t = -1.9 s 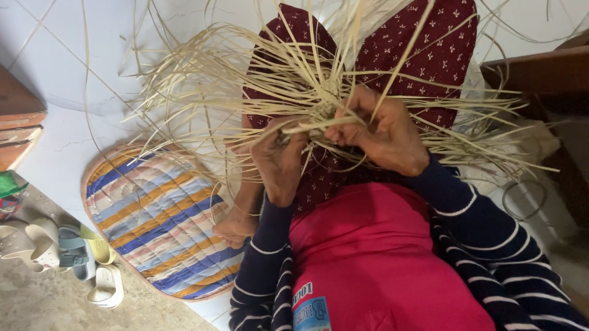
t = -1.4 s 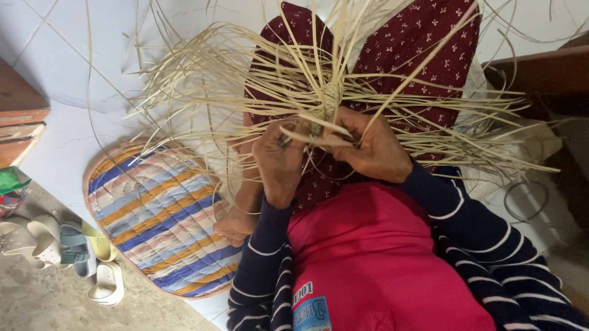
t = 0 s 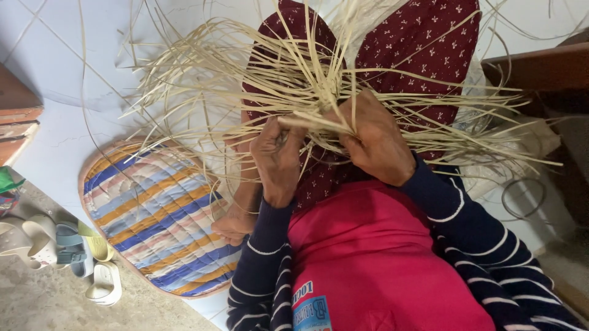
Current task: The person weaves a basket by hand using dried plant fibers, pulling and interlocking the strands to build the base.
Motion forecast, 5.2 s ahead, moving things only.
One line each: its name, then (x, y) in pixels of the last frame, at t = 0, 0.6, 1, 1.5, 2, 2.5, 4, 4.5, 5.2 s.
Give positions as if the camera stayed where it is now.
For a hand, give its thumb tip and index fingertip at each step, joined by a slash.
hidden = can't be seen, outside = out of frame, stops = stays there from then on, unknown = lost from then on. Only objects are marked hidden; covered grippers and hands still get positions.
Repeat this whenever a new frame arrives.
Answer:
right hand: (335, 124)/(323, 115) (328, 126)/(334, 120) (323, 130)/(329, 134) (323, 136)/(322, 138) (322, 134)/(321, 130) (324, 130)/(317, 129) (315, 118)/(303, 112) (328, 111)/(325, 116) (331, 129)/(328, 131)

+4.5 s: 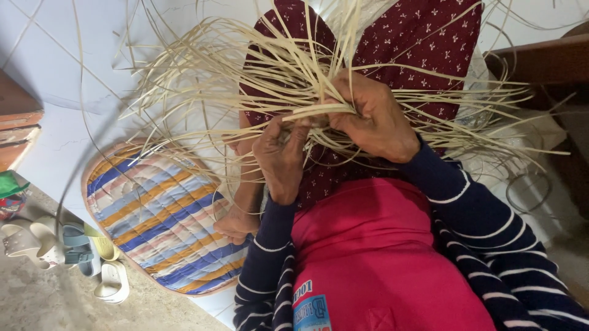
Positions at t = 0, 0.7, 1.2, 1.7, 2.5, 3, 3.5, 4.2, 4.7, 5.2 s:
left hand: (310, 118)/(308, 118) (307, 116)/(308, 119) (312, 117)/(310, 125) (306, 121)/(310, 128) (305, 120)/(310, 126) (317, 125)/(312, 130) (310, 123)/(310, 117) (302, 120)/(305, 121) (305, 121)/(305, 125) (308, 120)/(309, 131)
right hand: (326, 109)/(323, 114) (329, 128)/(326, 130) (324, 136)/(326, 138) (336, 139)/(339, 117) (329, 143)/(327, 135) (323, 124)/(314, 116) (318, 99)/(321, 107) (332, 137)/(332, 134) (330, 157)/(340, 137) (338, 139)/(339, 123)

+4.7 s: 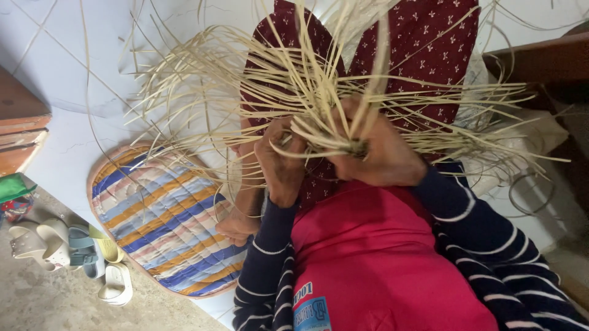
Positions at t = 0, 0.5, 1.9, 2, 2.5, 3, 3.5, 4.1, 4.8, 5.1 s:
left hand: (304, 122)/(304, 126) (306, 121)/(307, 132) (318, 126)/(314, 125) (315, 124)/(312, 124) (313, 119)/(315, 112) (310, 127)/(312, 113) (319, 122)/(316, 114) (316, 121)/(317, 110) (313, 118)/(314, 115) (303, 118)/(305, 126)
right hand: (328, 157)/(338, 137) (337, 140)/(337, 124) (320, 111)/(315, 109) (320, 114)/(315, 107) (338, 111)/(339, 96) (325, 110)/(317, 112) (331, 93)/(320, 87) (326, 99)/(327, 105) (334, 121)/(332, 116) (325, 133)/(321, 127)

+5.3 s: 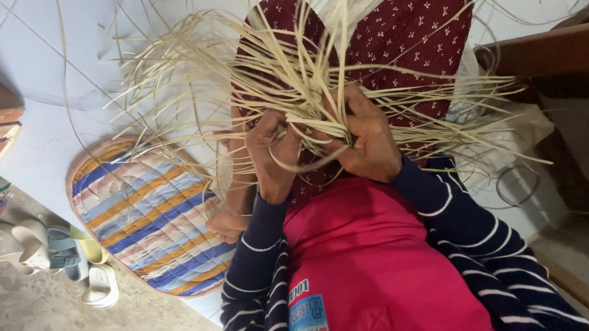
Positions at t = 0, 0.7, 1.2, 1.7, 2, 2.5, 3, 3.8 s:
partly woven basket of dried plant fibers: (313, 102) (312, 93) (314, 89) (317, 91) (317, 91) (319, 90) (318, 93) (317, 98)
left hand: (300, 116)/(299, 127) (299, 104)/(297, 109) (303, 103)/(299, 119) (308, 103)/(306, 114) (302, 104)/(302, 110) (309, 111)/(306, 110) (309, 108)/(302, 99) (305, 116)/(297, 109)
right hand: (313, 134)/(309, 127) (326, 115)/(332, 110) (321, 107)/(328, 111) (331, 107)/(328, 105) (319, 112)/(318, 108) (314, 93)/(314, 106) (316, 90)/(310, 93) (321, 115)/(313, 119)

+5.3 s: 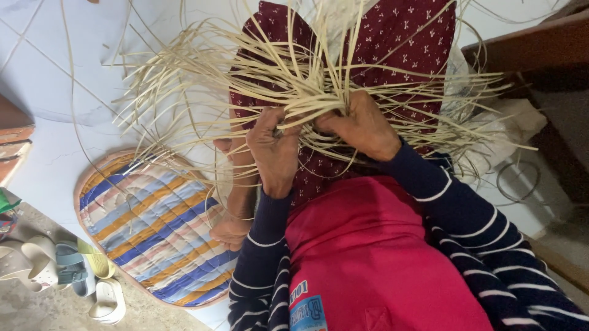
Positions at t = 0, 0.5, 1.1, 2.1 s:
partly woven basket of dried plant fibers: (312, 97) (306, 96) (296, 94) (291, 96)
left hand: (303, 113)/(299, 111) (299, 108)/(297, 112) (283, 111)/(286, 110) (285, 119)/(284, 109)
right hand: (320, 118)/(320, 118) (311, 122)/(308, 120) (292, 103)/(298, 111) (280, 88)/(284, 91)

